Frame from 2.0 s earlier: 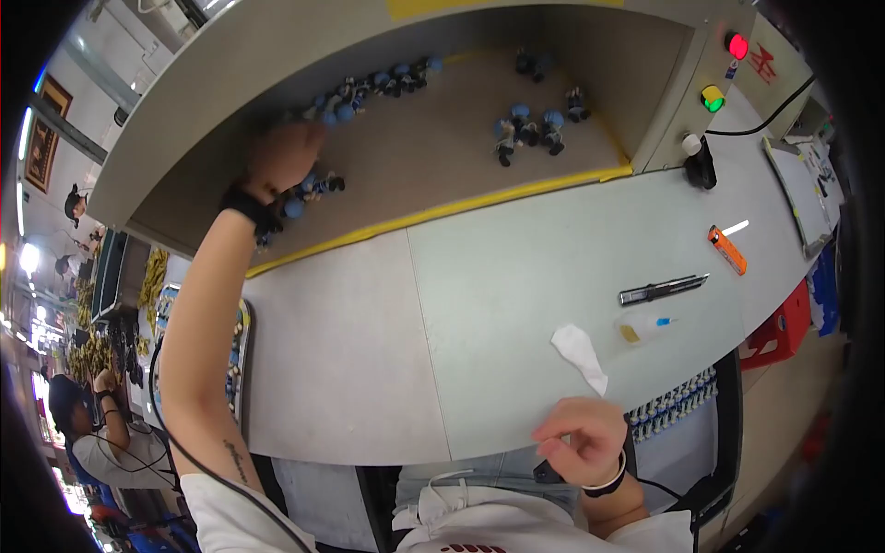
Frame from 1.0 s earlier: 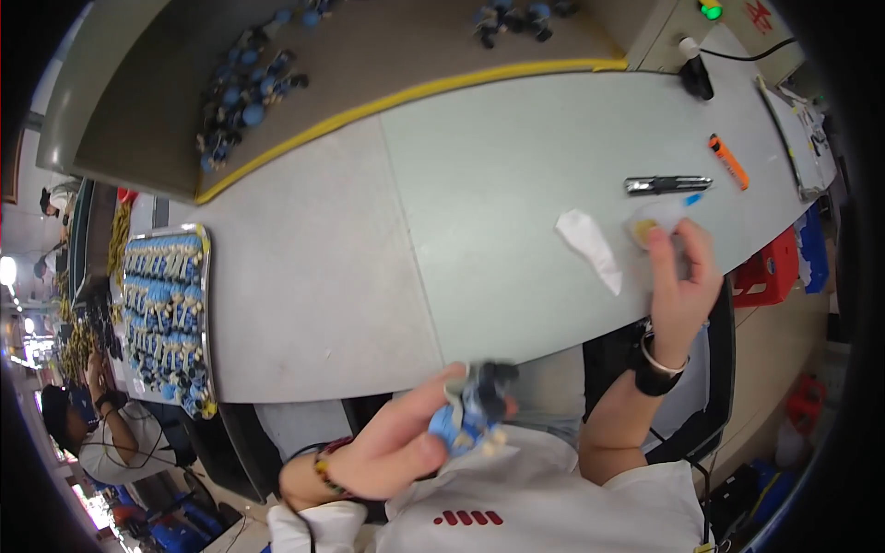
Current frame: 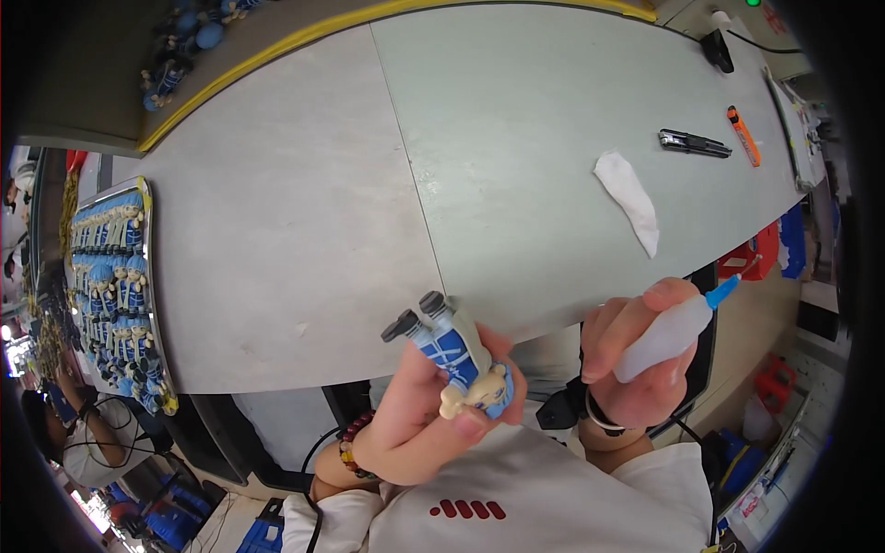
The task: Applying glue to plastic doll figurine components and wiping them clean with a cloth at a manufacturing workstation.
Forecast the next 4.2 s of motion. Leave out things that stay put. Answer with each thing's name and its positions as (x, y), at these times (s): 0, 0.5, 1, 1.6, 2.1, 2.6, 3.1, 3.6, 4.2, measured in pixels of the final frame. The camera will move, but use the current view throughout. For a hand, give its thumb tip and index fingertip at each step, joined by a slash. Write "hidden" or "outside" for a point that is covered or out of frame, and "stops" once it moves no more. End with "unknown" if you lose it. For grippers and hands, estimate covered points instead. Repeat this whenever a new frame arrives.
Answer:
blue doll figurine with grey cape: (458, 357) (465, 375) (456, 409) (463, 410) (470, 415) (473, 416) (487, 393) (475, 382) (486, 386)
glue bottle with blue nozzle: (669, 333) (674, 331) (661, 369) (625, 439) (618, 437) (617, 436) (706, 410) (704, 393) (684, 407)
left hand: (478, 415)/(504, 345) (489, 425)/(492, 382) (458, 436)/(485, 408) (492, 438)/(484, 378) (472, 443)/(495, 384) (476, 444)/(496, 385) (497, 456)/(497, 409) (468, 456)/(505, 365) (502, 428)/(492, 379)
right hand: (693, 373)/(640, 289) (712, 352)/(668, 255) (687, 394)/(669, 308) (589, 432)/(606, 415) (649, 504)/(591, 408) (646, 502)/(585, 410) (756, 435)/(704, 409) (756, 405)/(706, 384) (740, 438)/(678, 400)

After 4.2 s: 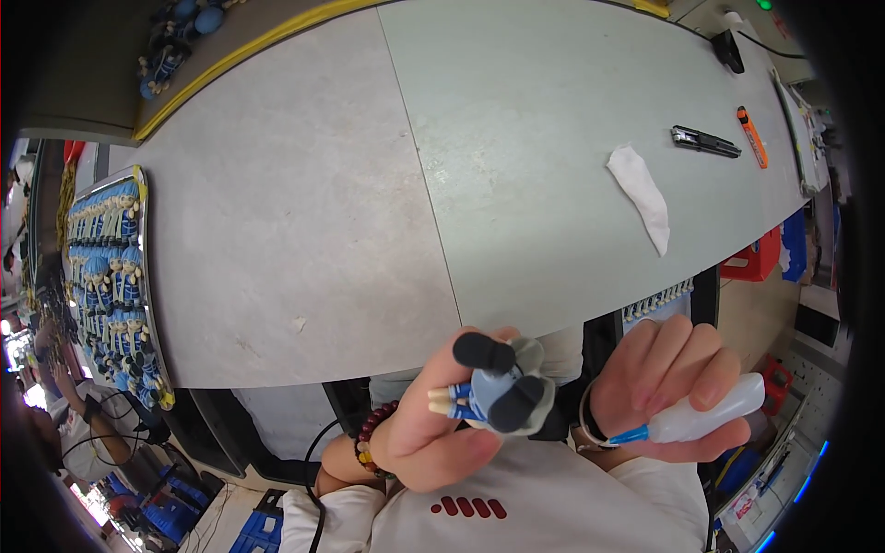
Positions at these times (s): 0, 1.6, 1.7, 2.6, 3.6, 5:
blue doll figurine with grey cape: (495, 388) (518, 384) (517, 390) (524, 376) (530, 381) (542, 381)
glue bottle with blue nozzle: (698, 413) (711, 439) (715, 435) (703, 433) (687, 427) (761, 338)
left hand: (512, 433)/(501, 380) (535, 436)/(527, 353) (542, 438)/(532, 361) (512, 471)/(536, 375) (511, 452)/(519, 361) (500, 450)/(524, 363)
right hand: (748, 444)/(691, 405) (735, 474)/(713, 428) (740, 469)/(716, 427) (726, 480)/(703, 422) (656, 448)/(670, 416) (758, 368)/(792, 305)

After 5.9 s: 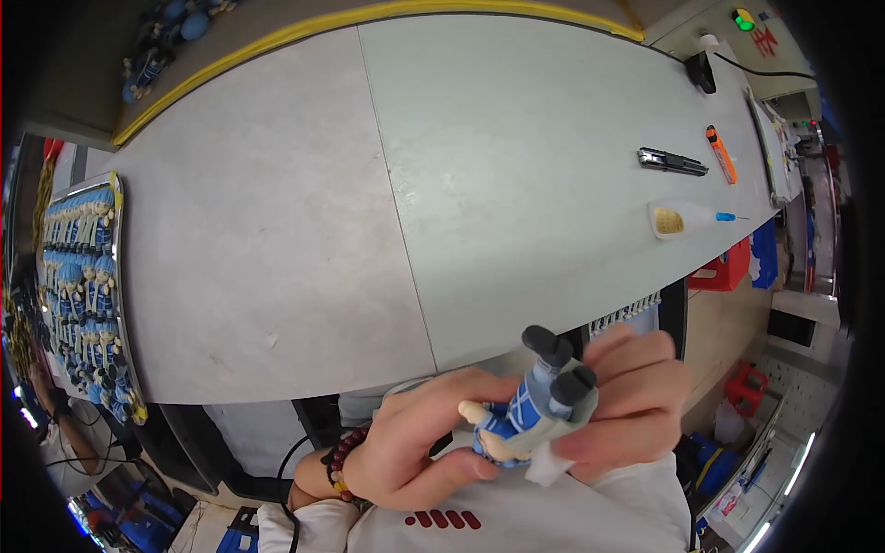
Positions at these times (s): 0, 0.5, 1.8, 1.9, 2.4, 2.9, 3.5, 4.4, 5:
blue doll figurine with grey cape: (535, 404) (541, 432) (461, 402) (457, 399) (439, 410) (415, 411) (427, 416) (452, 385) (431, 387)
glue bottle with blue nozzle: (686, 218) (686, 218) (683, 217) (680, 216) (697, 360) (654, 457) (599, 467) (662, 422) (718, 288)
white wiping cloth: (549, 463) (554, 478) (542, 190) stops
left hand: (497, 472)/(508, 382) (523, 504)/(528, 417) (495, 455)/(505, 358) (473, 444)/(505, 369) (467, 414)/(503, 393) (469, 411)/(478, 319) (437, 437)/(443, 296) (475, 445)/(495, 399) (441, 449)/(478, 394)
right hand: (551, 444)/(573, 437) (543, 470)/(563, 461) (663, 225)/(705, 199) (667, 219)/(691, 196) (720, 398)/(704, 293) (622, 498)/(637, 455) (565, 544)/(559, 441) (699, 462)/(638, 413) (731, 307)/(742, 244)

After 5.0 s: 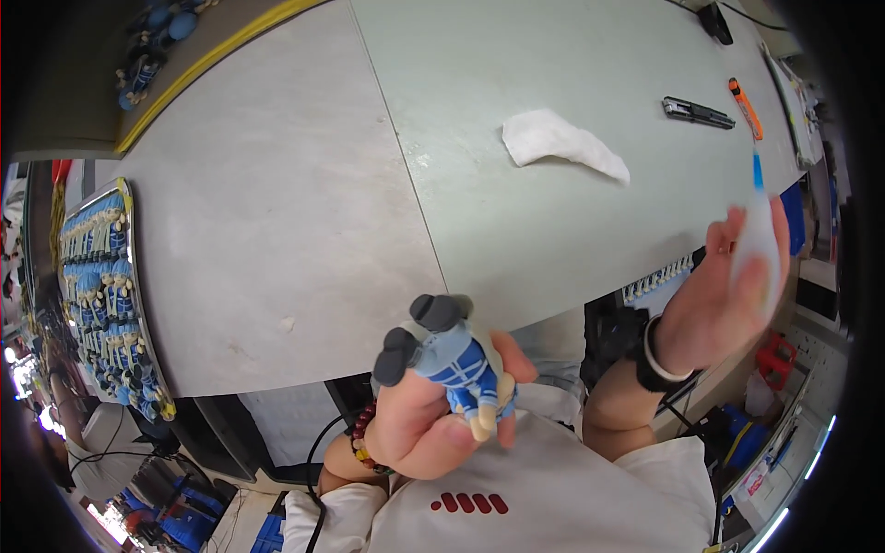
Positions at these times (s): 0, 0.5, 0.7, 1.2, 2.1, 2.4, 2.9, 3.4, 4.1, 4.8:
blue doll figurine with grey cape: (454, 364) (485, 356) (480, 362) (493, 361) (541, 374) (546, 374) (549, 380) (540, 361) (517, 393) (536, 387)
glue bottle with blue nozzle: (755, 249) (710, 166) stops
white wiping cloth: (563, 142) (563, 142) (531, 189) (553, 375) (580, 350) (584, 351) (591, 353) (622, 349) (584, 374) (581, 364)
left hand: (464, 431)/(504, 368) (507, 438)/(519, 362) (506, 450)/(515, 383) (530, 453)/(510, 372) (553, 472)/(534, 387) (557, 457)/(548, 387) (558, 463)/(546, 396) (542, 431)/(524, 378) (529, 457)/(538, 392) (538, 461)/(542, 399)
right hand: (770, 270)/(775, 201) (666, 205)/(712, 165) (554, 224)/(548, 188) (543, 397)/(554, 410) (552, 404)/(580, 416) (556, 405)/(581, 421) (562, 409)/(581, 430) (580, 394)/(589, 406) (533, 432)/(557, 445) (550, 414)/(570, 438)

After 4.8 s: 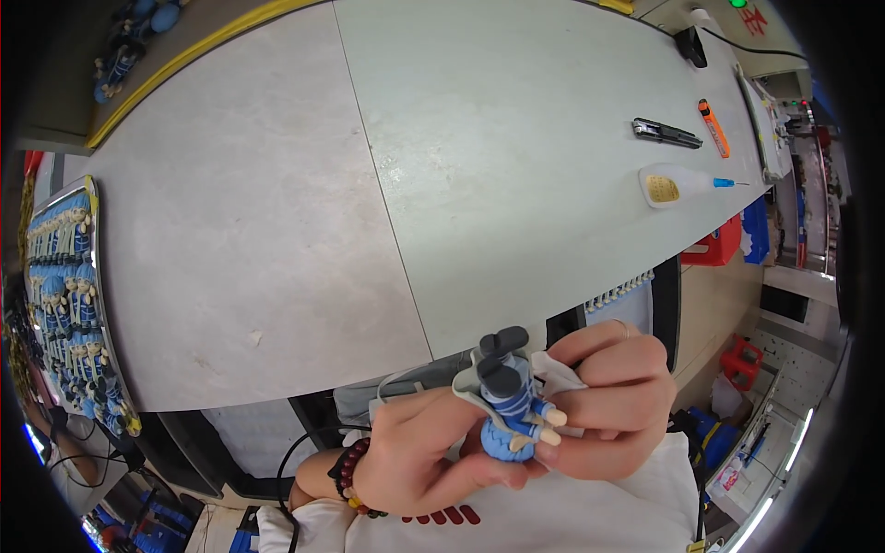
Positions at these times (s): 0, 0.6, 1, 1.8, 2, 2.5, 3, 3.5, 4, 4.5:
blue doll figurine with grey cape: (509, 398) (514, 385) (496, 388) (500, 393) (494, 380) (456, 367) (455, 391) (425, 433) (416, 375) (424, 394)
white wiping cloth: (557, 375) (564, 366) (631, 392) (556, 383) (560, 374) (564, 382) (591, 379) (614, 252) (566, 203) (566, 203)
left hand: (517, 469)/(515, 410) (525, 459)/(504, 405) (496, 450)/(506, 403) (511, 481)/(490, 413) (508, 467)/(490, 399) (456, 429)/(475, 388) (440, 436)/(479, 392) (476, 461)/(476, 360) (443, 436)/(450, 355) (432, 435)/(464, 338)
right hand: (525, 423)/(547, 445) (533, 413)/(542, 437) (599, 486)/(642, 426) (533, 418)/(537, 444) (535, 404)/(533, 430) (543, 396)/(551, 383) (552, 369)/(585, 369) (605, 266)/(664, 250) (595, 248)/(625, 237) (609, 275)/(608, 267)

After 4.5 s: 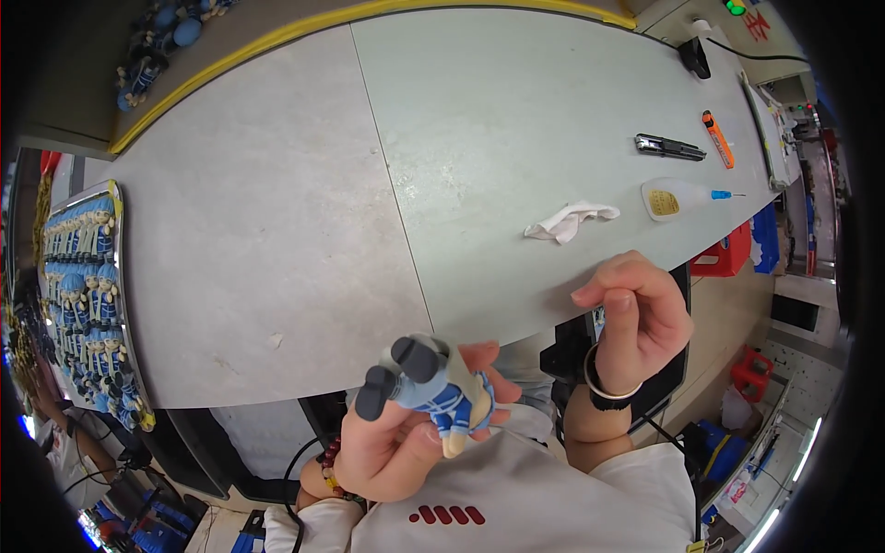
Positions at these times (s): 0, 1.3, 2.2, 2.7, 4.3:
glue bottle with blue nozzle: (678, 198) (678, 198) (711, 277) (561, 305) hidden
orange lighter: (718, 140) (712, 143) (709, 298) (601, 291) (585, 293)
left hand: (441, 431)/(473, 343) (272, 338)/(273, 338) (516, 381)/(527, 365) (557, 319)/(549, 326) unknown
right hand: (609, 285)/(609, 277) (723, 168)/(723, 140) (671, 260)/(678, 235) (600, 292)/(582, 294) (592, 276)/(577, 298)

